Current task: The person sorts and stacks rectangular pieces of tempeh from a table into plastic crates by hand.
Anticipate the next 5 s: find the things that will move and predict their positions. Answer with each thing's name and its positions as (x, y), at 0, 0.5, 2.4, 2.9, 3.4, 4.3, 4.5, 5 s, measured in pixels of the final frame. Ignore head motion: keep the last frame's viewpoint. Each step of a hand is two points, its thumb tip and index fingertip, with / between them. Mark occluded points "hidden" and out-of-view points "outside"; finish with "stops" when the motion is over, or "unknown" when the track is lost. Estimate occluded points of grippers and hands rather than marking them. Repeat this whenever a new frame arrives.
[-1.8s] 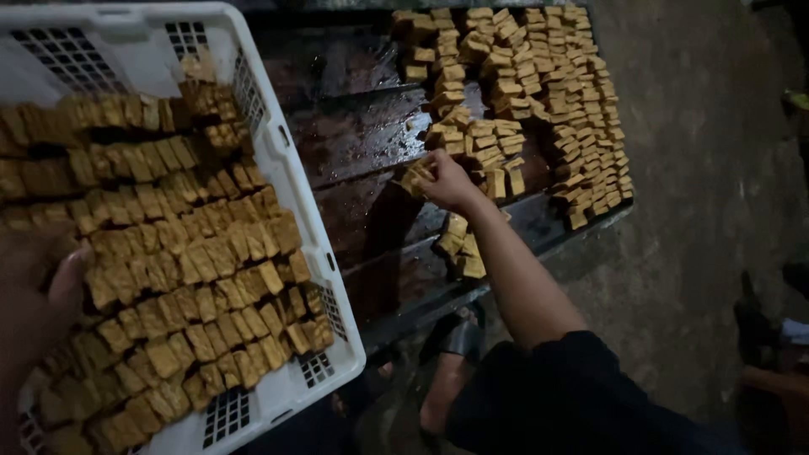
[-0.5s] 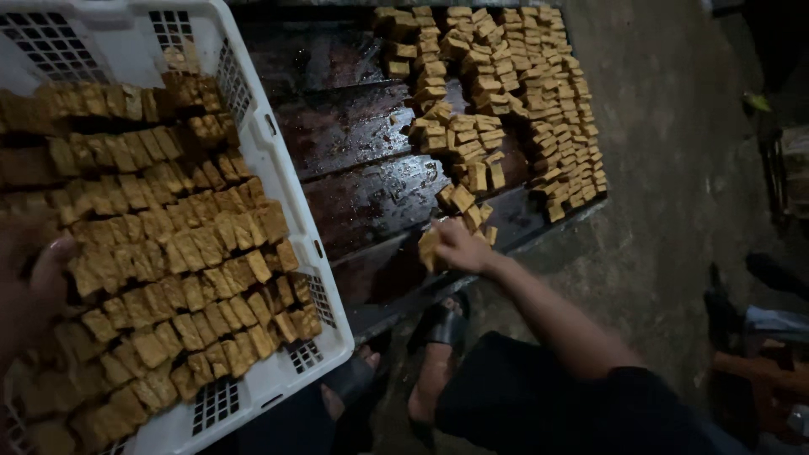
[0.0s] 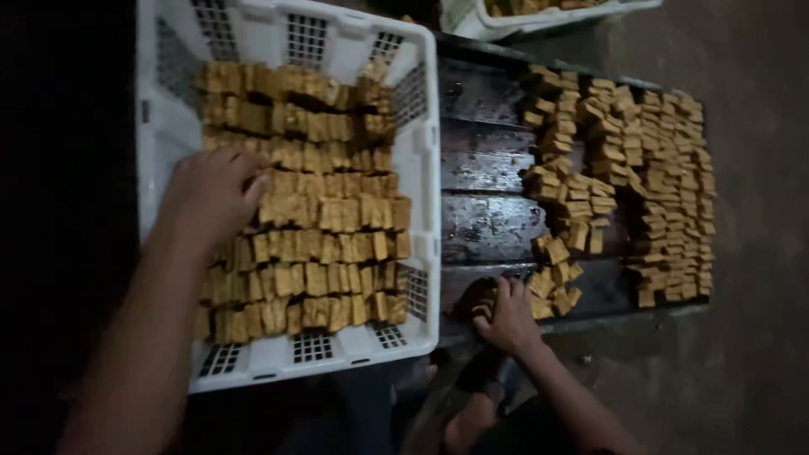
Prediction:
handful of tempeh pieces: (484, 306) (457, 201) hidden hidden hidden hidden hidden hidden
handful of tempeh pieces: (541, 293) hidden (542, 288) (542, 295) (561, 274) (510, 285) (504, 282) (346, 147)
right hand: (475, 316)/(494, 276) (445, 211)/(476, 171) (519, 311)/(523, 296) (532, 314)/(536, 282) (565, 272)/(565, 258) (504, 295)/(512, 270) (499, 290)/(505, 273) (336, 164)/(357, 143)

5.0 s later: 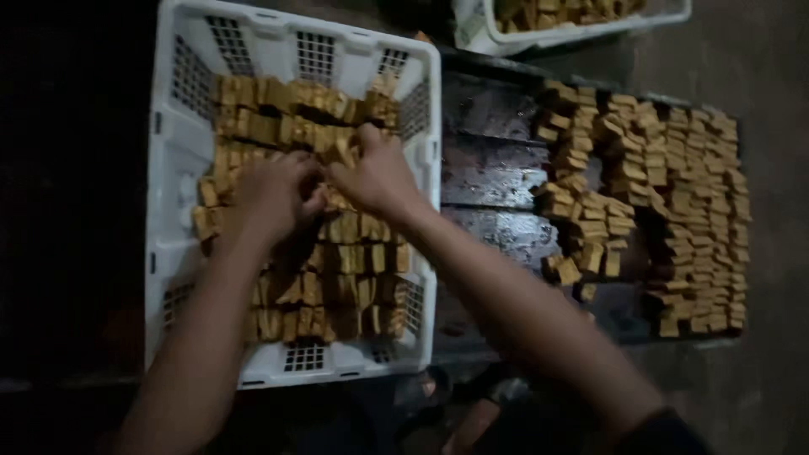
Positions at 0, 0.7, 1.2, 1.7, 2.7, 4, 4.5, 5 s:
handful of tempeh pieces: (344, 152) (345, 175) hidden hidden hidden hidden hidden hidden
handful of tempeh pieces: (563, 312) (563, 312) (563, 312) (567, 314) (552, 301) (560, 282) (542, 297) (526, 311)
left hand: (321, 190)/(317, 175) (338, 189)/(339, 169) (379, 191)/(375, 177) (365, 187)/(345, 196) (365, 182)/(361, 171) (380, 190)/(368, 178) stops
right hand: (330, 168)/(355, 147) (360, 180)/(369, 169) (607, 299)/(587, 285) (566, 323)/(574, 314) (548, 306)/(567, 276) (545, 291)/(560, 270) (522, 313)/(535, 283) (514, 321)/(539, 289)

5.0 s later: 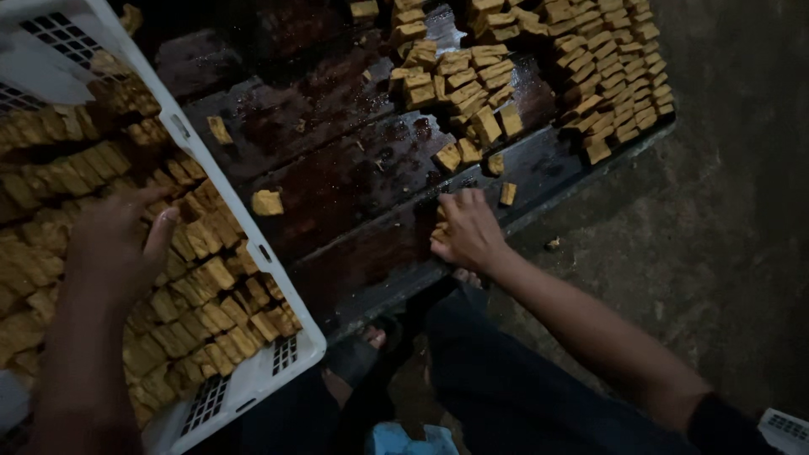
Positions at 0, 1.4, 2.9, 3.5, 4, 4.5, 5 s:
handful of tempeh pieces: (441, 227) (147, 184) (163, 182) hidden hidden hidden hidden
small stack of square tempeh slices: hidden hidden hidden hidden hidden (163, 171) (135, 147)
left hand: (176, 209)/(165, 194) (178, 216)/(164, 214) (167, 199)/(148, 170) (173, 210)/(143, 174) (194, 215)/(182, 187) (185, 201)/(165, 158) (162, 177)/(156, 164)
right hand: (431, 246)/(442, 201) (112, 216)/(135, 158) (207, 206)/(203, 193) (200, 176)/(189, 162) (207, 176)/(200, 170) (178, 172)/(179, 153) (524, 246)/(494, 211)

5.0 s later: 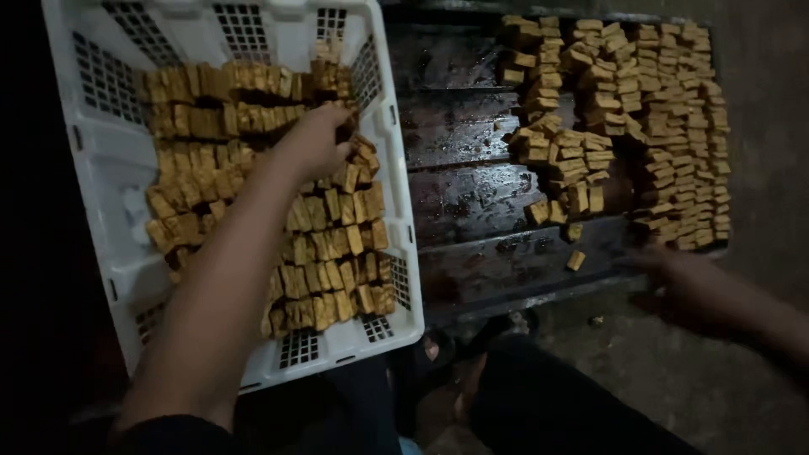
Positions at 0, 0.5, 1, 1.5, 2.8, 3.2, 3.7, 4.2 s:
small stack of square tempeh slices: (344, 116) (345, 103) (350, 147) hidden (495, 258) (473, 264) stops
pair of tempeh slices: (588, 198) (588, 198) (588, 198) (588, 198) (590, 214) (618, 207) (631, 203) (612, 192)
small tempeh chunk: (574, 231) (574, 231) (574, 231) (575, 236) (562, 244) stops
left hand: (352, 146)/(348, 135) (346, 111)/(340, 101) (344, 165)/(327, 144) unknown
right hand: (632, 300)/(607, 264) (567, 266)/(574, 261) (591, 247)/(598, 233) (569, 239)/(586, 237) (595, 221)/(594, 214) (609, 217)/(622, 211) (612, 213)/(619, 197) (624, 191)/(620, 207)

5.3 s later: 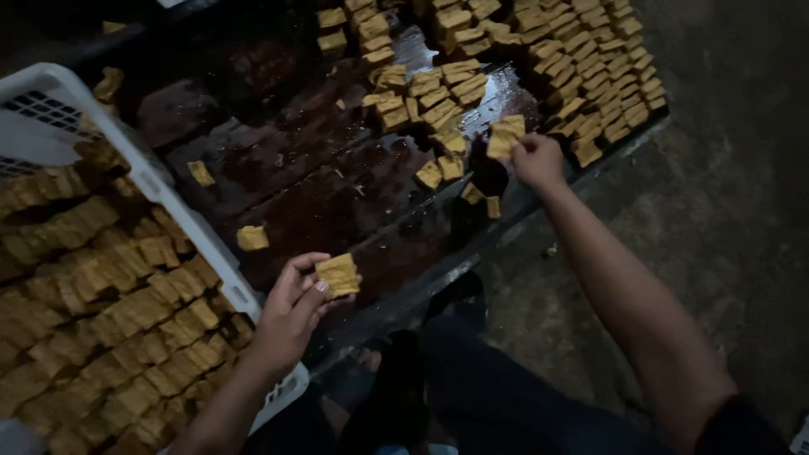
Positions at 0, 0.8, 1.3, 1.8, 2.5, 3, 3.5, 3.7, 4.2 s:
small stack of square tempeh slices: (338, 276) (337, 280) (335, 284) (334, 286) outside hidden hidden hidden hidden
handful of tempeh pieces: (387, 107) (380, 117) (374, 115) (371, 115) (328, 247) (314, 241) (344, 230) (341, 234) (340, 245)
left hand: (325, 280)/(331, 260) (321, 282)/(330, 265) (320, 285)/(330, 266) (320, 288)/(329, 268) outside outside outside outside outside
right hand: (511, 143)/(516, 153) (398, 132)/(392, 112) (373, 138)/(384, 55) (373, 142)/(357, 79) (348, 273)/(317, 231) (338, 263)/(299, 254) (368, 263)/(324, 254) (354, 261)/(322, 242) (338, 264)/(321, 251)

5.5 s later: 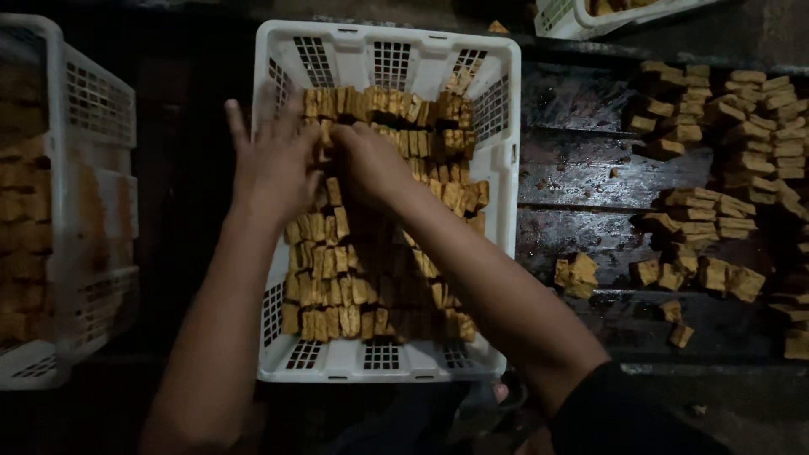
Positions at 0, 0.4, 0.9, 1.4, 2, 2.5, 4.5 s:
handful of tempeh pieces: (327, 136) (331, 149) (345, 159) (352, 159) hidden hidden hidden
small cluster of tempeh pieces: (578, 274) (578, 274) (578, 274) (578, 274) (585, 276) (588, 289) (613, 183)
left hand: (320, 175)/(314, 131) (324, 162)/(325, 125) (341, 168)/(339, 138) (352, 171)/(364, 134) (353, 169)/(349, 140) (348, 171)/(344, 144) (360, 166)/(355, 146)
right hand: (334, 159)/(328, 139) (341, 173)/(334, 139) (342, 159)/(339, 133) (355, 173)/(353, 146) (574, 291)/(592, 254) (574, 300)/(588, 279) (673, 154)/(631, 164)

